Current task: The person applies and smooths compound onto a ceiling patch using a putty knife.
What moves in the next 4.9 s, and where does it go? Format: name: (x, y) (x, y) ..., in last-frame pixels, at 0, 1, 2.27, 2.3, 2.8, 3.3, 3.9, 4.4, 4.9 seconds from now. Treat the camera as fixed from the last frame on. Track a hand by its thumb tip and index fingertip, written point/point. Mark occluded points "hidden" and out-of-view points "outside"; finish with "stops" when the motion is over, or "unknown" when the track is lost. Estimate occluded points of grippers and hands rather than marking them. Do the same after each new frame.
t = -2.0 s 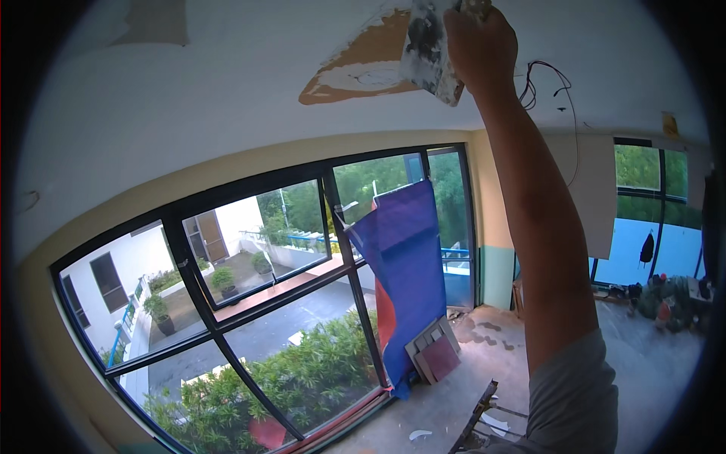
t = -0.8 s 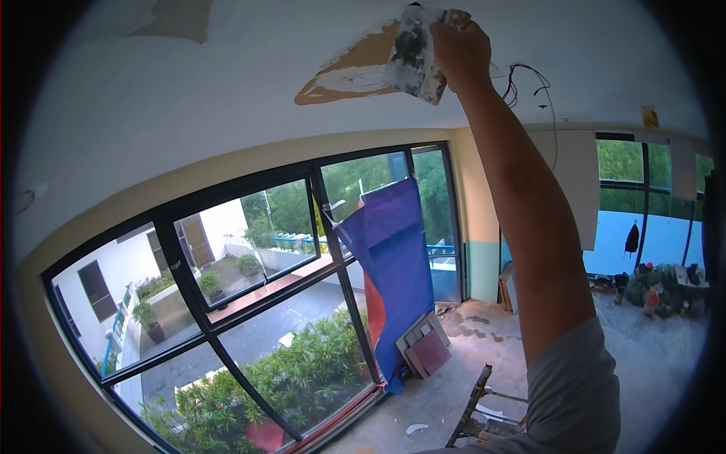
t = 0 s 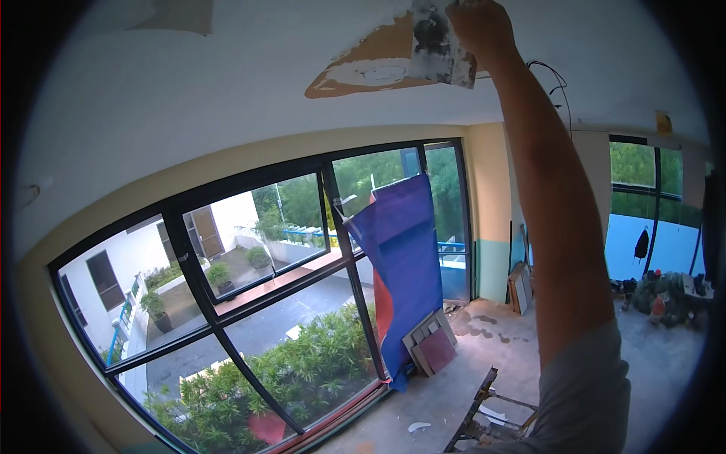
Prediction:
wide metal putty knife: (442, 43) (423, 51) (432, 49) (433, 49) (437, 46) (444, 37) (439, 59) (422, 51) (419, 45)
right hand: (462, 22)/(461, 19) (439, 30)/(451, 27) (443, 27)/(458, 28) (445, 25)/(458, 28) (446, 22)/(453, 20) (443, 21)/(451, 20) (452, 38)/(461, 40) (440, 25)/(453, 30) (445, 24)/(444, 19)

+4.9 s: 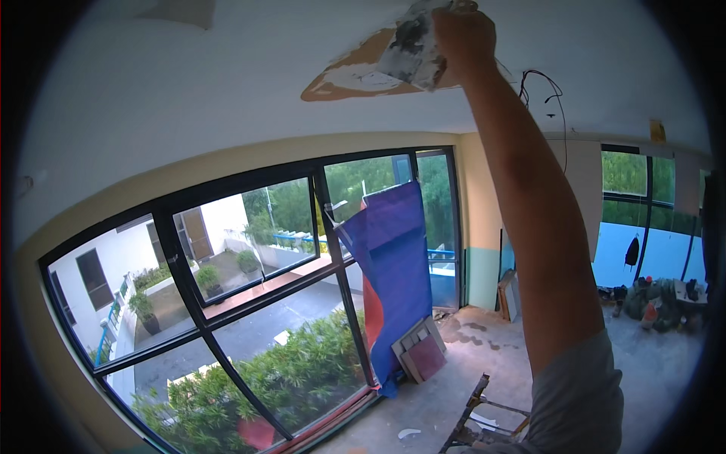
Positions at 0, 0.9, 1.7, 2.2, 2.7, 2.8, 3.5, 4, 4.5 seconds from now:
wide metal putty knife: (420, 48) (417, 65) (408, 62) (395, 65) (415, 62) (415, 66) (406, 64) (384, 67) (383, 68)
right hand: (448, 27)/(447, 22) (433, 41)/(438, 42) (426, 29)/(433, 23) (406, 39)/(418, 40) (429, 54)/(438, 40) (425, 39)/(434, 44) (420, 36)/(432, 35) (395, 37)/(406, 37) (399, 35)/(410, 35)

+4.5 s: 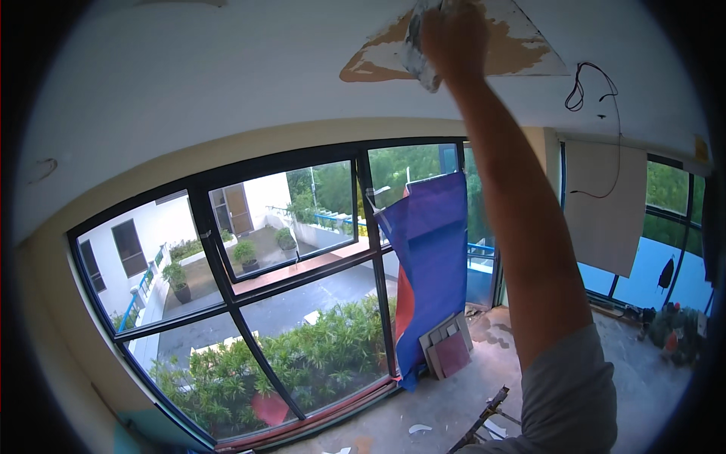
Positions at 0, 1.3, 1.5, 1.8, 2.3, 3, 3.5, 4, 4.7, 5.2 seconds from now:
wide metal putty knife: (423, 44) (416, 40) (439, 62) (464, 45) (463, 32) (471, 29) (454, 31) (463, 41) (454, 35) (454, 36)
left hand: outside outside outside outside outside/(344, 453) outside/(347, 449) outside/(339, 445) (343, 452)/(337, 443) stops
right hand: (439, 8)/(452, 10) (426, 17)/(440, 18) (444, 33)/(456, 34) (485, 22)/(492, 25) (485, 7)/(492, 10) outside/(501, 6) outside/(488, 3) (489, 18)/(496, 22) (478, 9)/(488, 14) (486, 5)/(492, 8)

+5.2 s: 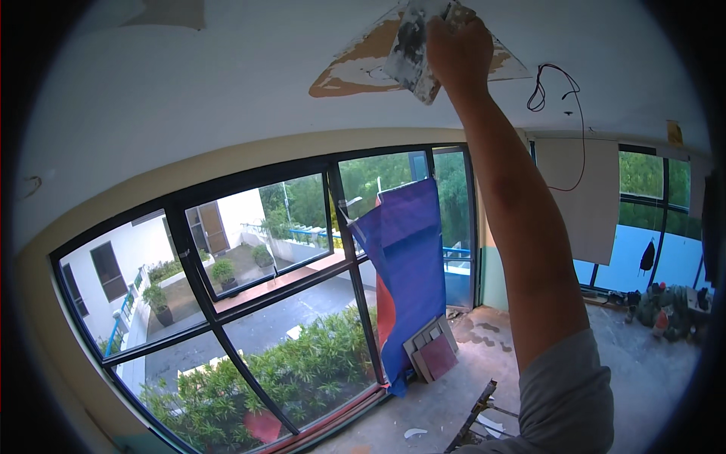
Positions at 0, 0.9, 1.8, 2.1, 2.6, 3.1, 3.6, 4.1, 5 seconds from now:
wide metal putty knife: (416, 52) (418, 48) (403, 377) (359, 247) (358, 41) (373, 29) (376, 18) (364, 72) (372, 24)
left hand: outside/(336, 453) (336, 451)/(331, 445) (387, 380)/(382, 374) (362, 256)/(349, 251) (366, 51)/(342, 45) (372, 51)/(357, 42) (375, 44)/(359, 35) (372, 79)/(356, 74) (380, 51)/(364, 43)
right hand: (445, 21)/(452, 22) (436, 15)/(446, 14) (421, 403)/(422, 387) (462, 396)/(472, 387) (466, 402)/(475, 394) (463, 406)/(475, 395) (468, 406)/(477, 396) (465, 412)/(476, 395) (466, 412)/(476, 397)

